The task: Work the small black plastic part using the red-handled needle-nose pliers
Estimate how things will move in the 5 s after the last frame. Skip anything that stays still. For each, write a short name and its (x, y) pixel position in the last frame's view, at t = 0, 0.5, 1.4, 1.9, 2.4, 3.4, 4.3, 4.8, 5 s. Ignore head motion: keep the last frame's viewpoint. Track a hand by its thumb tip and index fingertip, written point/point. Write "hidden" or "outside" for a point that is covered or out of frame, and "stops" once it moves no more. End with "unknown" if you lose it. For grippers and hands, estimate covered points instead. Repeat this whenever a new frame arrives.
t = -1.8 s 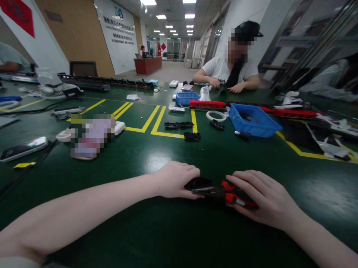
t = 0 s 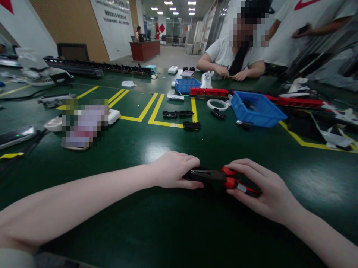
red-handled needle-nose pliers: (225, 178) (230, 179) (227, 179) (227, 179) (228, 179) (224, 181) (231, 173) (230, 175) (233, 175)
left hand: (202, 185)/(193, 172) (203, 184)/(194, 171) (202, 189)/(193, 173) (203, 189)/(194, 173) (202, 187)/(193, 172) (203, 188)/(194, 172) (202, 187)/(198, 171) (200, 187)/(198, 167) (200, 189)/(193, 167)
right hand: (230, 185)/(225, 168) (236, 186)/(230, 170) (233, 188)/(228, 171) (234, 188)/(228, 171) (235, 187)/(229, 171) (231, 188)/(225, 170) (236, 179)/(233, 159) (235, 180)/(234, 160) (238, 181)/(238, 160)

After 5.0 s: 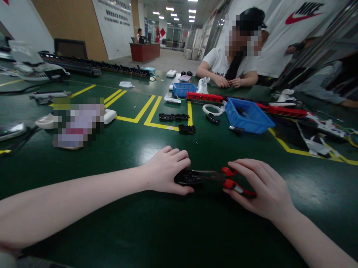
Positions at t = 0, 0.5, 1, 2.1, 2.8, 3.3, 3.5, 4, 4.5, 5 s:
red-handled needle-nose pliers: (223, 178) (224, 179) (219, 183) (218, 185) (216, 184) (223, 179) (227, 178) (221, 184) (222, 180) (223, 178)
left hand: (192, 191)/(186, 169) (191, 201)/(206, 158) (189, 197)/(200, 168) (189, 198)/(200, 171) (189, 197)/(201, 170) (188, 190)/(190, 177) (187, 185)/(194, 178) (188, 185)/(192, 179) (188, 186)/(197, 174) (190, 187)/(195, 172)
right hand: (228, 183)/(228, 163) (225, 185)/(230, 166) (223, 189)/(224, 170) (226, 190)/(222, 174) (221, 194)/(220, 174) (230, 182)/(227, 164) (230, 181)/(228, 160) (220, 193)/(223, 173) (230, 179)/(226, 169) (234, 175)/(228, 166)

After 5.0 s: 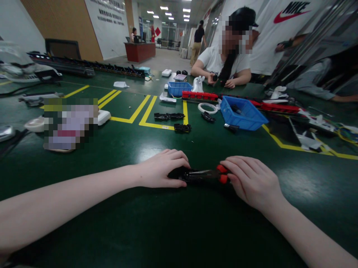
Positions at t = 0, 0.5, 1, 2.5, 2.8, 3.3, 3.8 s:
left hand: (185, 185)/(190, 170) (184, 185)/(190, 171) (184, 185)/(190, 171) (186, 189)/(182, 173) stops
right hand: (228, 172)/(223, 163) (222, 174)/(219, 166) (221, 174)/(218, 167) (218, 175)/(214, 170) (221, 174)/(216, 167) (221, 175)/(216, 170) (220, 175)/(214, 170)

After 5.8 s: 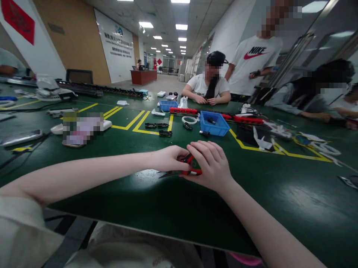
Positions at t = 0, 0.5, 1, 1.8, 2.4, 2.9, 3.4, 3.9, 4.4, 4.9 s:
small black plastic part: (182, 159) (179, 158) (178, 160) (160, 163) (157, 160) (157, 160) (157, 160) (159, 161) stops
left hand: (193, 169)/(190, 168) (189, 170)/(187, 168) (191, 168)/(182, 168) (158, 155)/(159, 147) (161, 166)/(163, 159) (159, 167)/(165, 155) (158, 167)/(165, 157) (160, 169)/(164, 159) stops
right hand: (183, 171)/(187, 146) (185, 173)/(187, 148) (182, 171)/(187, 154) (181, 167)/(187, 154) (185, 165)/(186, 150) (183, 166)/(184, 152) (180, 167)/(183, 155) stops

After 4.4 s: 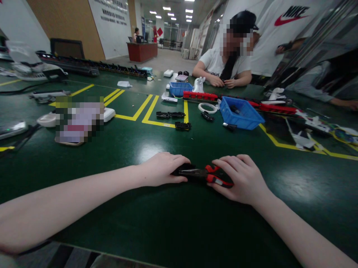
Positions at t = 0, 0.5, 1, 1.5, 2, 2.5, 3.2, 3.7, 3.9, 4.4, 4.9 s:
left hand: (185, 179)/(190, 165) (184, 180)/(190, 166) (184, 179)/(191, 165) (187, 179)/(180, 166) (186, 182)/(180, 169) stops

